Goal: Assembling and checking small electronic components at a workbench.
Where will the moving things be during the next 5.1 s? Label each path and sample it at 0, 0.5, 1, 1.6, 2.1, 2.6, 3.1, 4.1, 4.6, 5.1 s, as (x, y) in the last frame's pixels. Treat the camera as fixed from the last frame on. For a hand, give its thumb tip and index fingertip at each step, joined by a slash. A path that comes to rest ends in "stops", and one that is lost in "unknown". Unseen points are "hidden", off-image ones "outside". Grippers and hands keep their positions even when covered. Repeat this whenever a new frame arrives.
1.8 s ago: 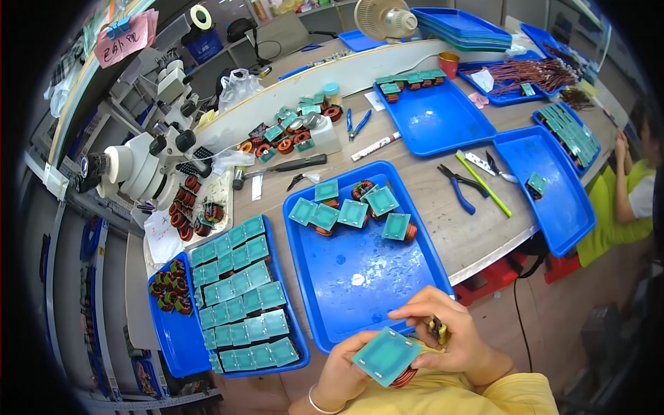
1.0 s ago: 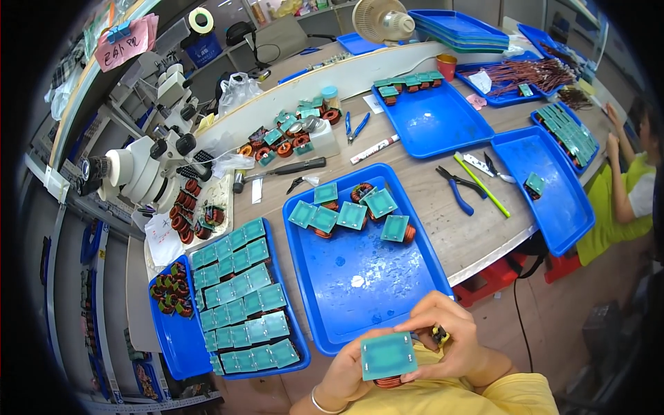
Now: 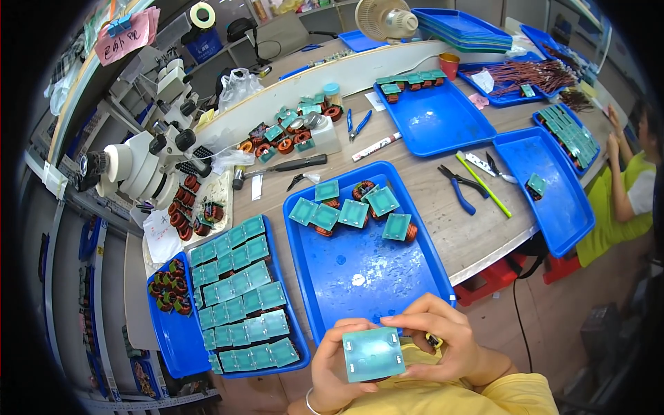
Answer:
copper coil inductor with green base plate: (373, 355) (372, 352) (375, 351) (373, 345) (374, 341) (359, 344) (353, 345) (366, 338) (365, 345) (360, 338)
yellow utility knife: (433, 339) (429, 329) (426, 341) hidden hidden (433, 320) (426, 329) (434, 337) hidden hidden
left hand: (377, 391)/(361, 324) (366, 387)/(363, 334) (390, 379)/(350, 325) (382, 368)/(353, 325) (377, 368)/(354, 318) (320, 325)/(386, 342) (342, 323)/(368, 365) (379, 365)/(347, 317) (362, 371)/(360, 323) (333, 361)/(362, 324)
right hand: (395, 370)/(389, 320) (405, 363)/(393, 313) (413, 351)/(405, 341) (421, 329)/(411, 320) (418, 341)/(407, 336) (421, 323)/(410, 310) (414, 331)/(402, 321) (417, 343)/(409, 330) (413, 343)/(404, 332) (411, 346)/(403, 338)

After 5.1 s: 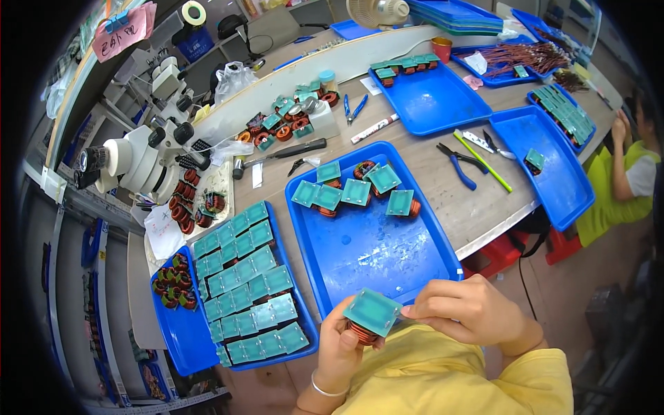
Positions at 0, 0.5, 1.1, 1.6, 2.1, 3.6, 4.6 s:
copper coil inductor with green base plate: (371, 314) (377, 309) (362, 298) (370, 303) (379, 306) (362, 318) (173, 315)
yellow utility knife: hidden hidden (446, 276) hidden hidden (430, 267) (465, 245)
left hand: (346, 338)/(373, 301) (380, 331)/(364, 285) (373, 304)/(366, 276) (395, 310)/(371, 278) (394, 309)/(369, 278) (372, 346)/(380, 300) (177, 309)/(164, 310)
right hand: (424, 319)/(415, 311) (427, 304)/(414, 292) (430, 294)/(422, 284) (420, 311)/(409, 303) (425, 302)/(417, 297) (434, 268)/(427, 260) (459, 224)/(459, 213)

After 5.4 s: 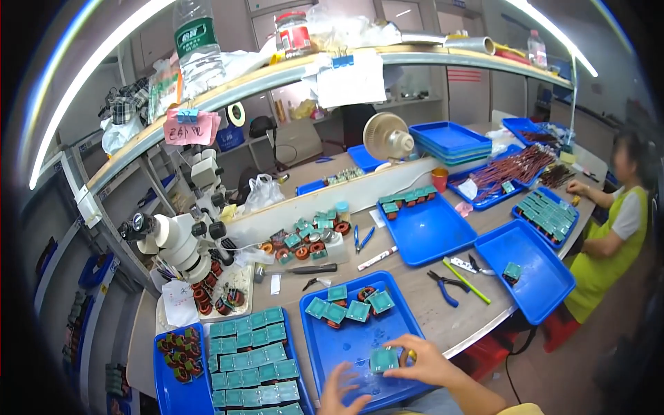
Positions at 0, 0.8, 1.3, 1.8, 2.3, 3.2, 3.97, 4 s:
copper coil inductor with green base plate: (384, 360) (363, 382) (378, 378) (386, 379) (387, 384) hidden (370, 404) (370, 407)
yellow utility knife: (407, 357) (380, 357) stops
left hand: (357, 395)/(336, 368) (381, 394)/(380, 386) (393, 391)/(385, 381) (398, 393)/(398, 384) (398, 398)/(400, 389) (380, 412)/(378, 404) outside/(385, 393) outside/(385, 397)
right hand: (387, 374)/(387, 347) (406, 348)/(395, 340) (393, 404)/(396, 400) (420, 388)/(421, 384) (427, 383)/(429, 382) (474, 354)/(474, 356) (427, 383)/(415, 366) (416, 376)/(403, 352)

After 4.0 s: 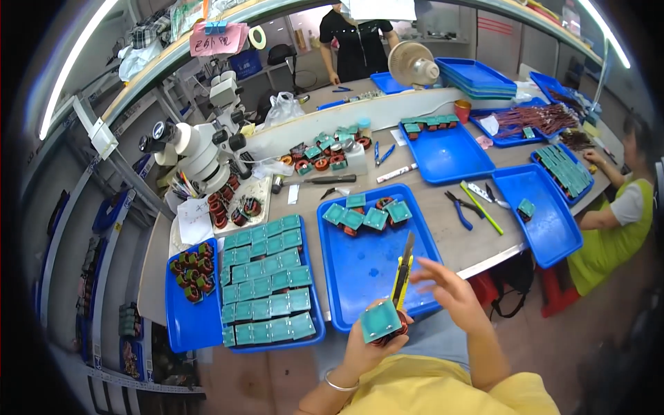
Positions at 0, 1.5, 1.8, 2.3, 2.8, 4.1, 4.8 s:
copper coil inductor with green base plate: (382, 323) (385, 313) (384, 317) (381, 319) (373, 309) (368, 314) (367, 318)
yellow utility knife: (403, 272) (442, 296) (430, 299) (423, 301) (427, 301) (431, 282) (440, 282)
left hand: (408, 338)/(398, 312) (370, 322)/(390, 302) (372, 322)/(386, 306) (376, 326)/(379, 306) (364, 317)/(376, 295) (359, 316)/(361, 299) (356, 325)/(362, 303)
right hand: (432, 290)/(420, 264) (421, 308)/(412, 294) (409, 305)/(406, 299) (412, 309)/(403, 301) (420, 306)/(402, 287) (418, 288)/(408, 280) (432, 269)/(422, 255)

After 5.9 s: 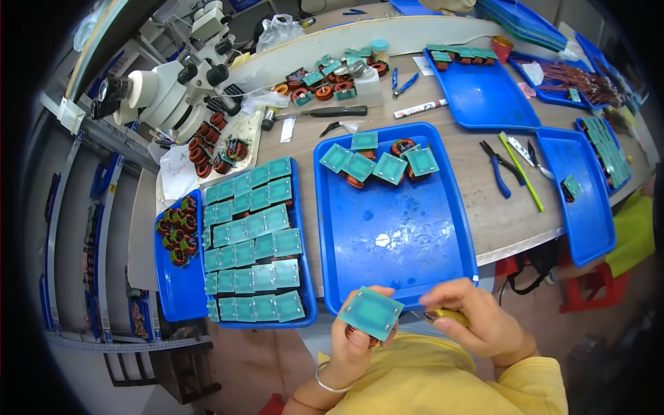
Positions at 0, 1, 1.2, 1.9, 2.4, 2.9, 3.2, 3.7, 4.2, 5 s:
yellow utility knife: (446, 315) (435, 315) (435, 312) (439, 296) (439, 323) hidden hidden hidden hidden hidden
left hand: (359, 335)/(386, 291) (361, 323)/(374, 293) (376, 325)/(371, 289) (335, 298)/(396, 307) (327, 322)/(395, 323) (341, 324)/(395, 315) (361, 338)/(381, 310) (358, 331)/(386, 309) (359, 326)/(384, 304) (360, 324)/(385, 303)
right hand: (432, 323)/(428, 304) (417, 317)/(405, 310) (420, 314)/(409, 305) (431, 303)/(422, 290) (422, 330)/(412, 318) (420, 344)/(406, 336) (429, 312)/(420, 301) (422, 335)/(409, 329) (421, 327)/(407, 321) (421, 327)/(410, 318)

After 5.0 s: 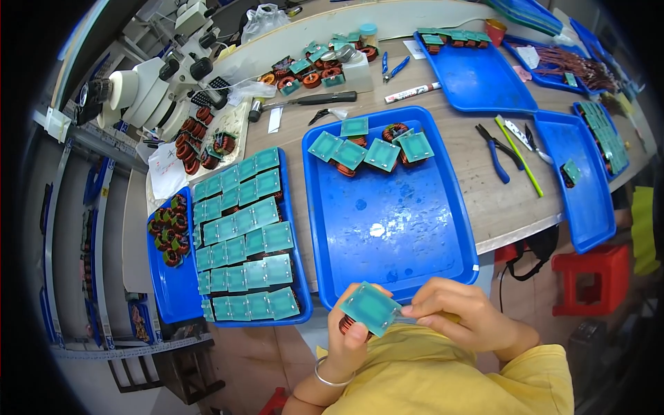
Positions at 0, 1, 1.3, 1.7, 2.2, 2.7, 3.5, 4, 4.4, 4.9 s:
copper coil inductor with green base plate: (369, 309) (366, 316) (369, 310) (366, 320) (364, 327) (365, 324) (371, 305) (380, 314) (356, 319) (176, 285)
yellow utility knife: hidden (423, 300) (418, 295) (418, 303) (421, 300) (430, 301) (424, 289) (461, 262) (496, 213) (505, 204)
left hand: (356, 322)/(382, 297) (318, 303)/(392, 322) (333, 293)/(399, 313) (343, 301)/(397, 318) (349, 297)/(373, 340) (347, 291)/(379, 303) (321, 289)/(378, 275) (355, 327)/(392, 282) (318, 328)/(383, 286) (189, 285)/(162, 278)
right hand: (421, 322)/(409, 313) (394, 346)/(378, 281) (388, 342)/(372, 279) (389, 345)/(366, 284) (392, 344)/(374, 284) (394, 346)/(383, 292) (381, 329)/(391, 279) (435, 270)/(432, 240) (483, 209)/(473, 197) (496, 201)/(493, 199)

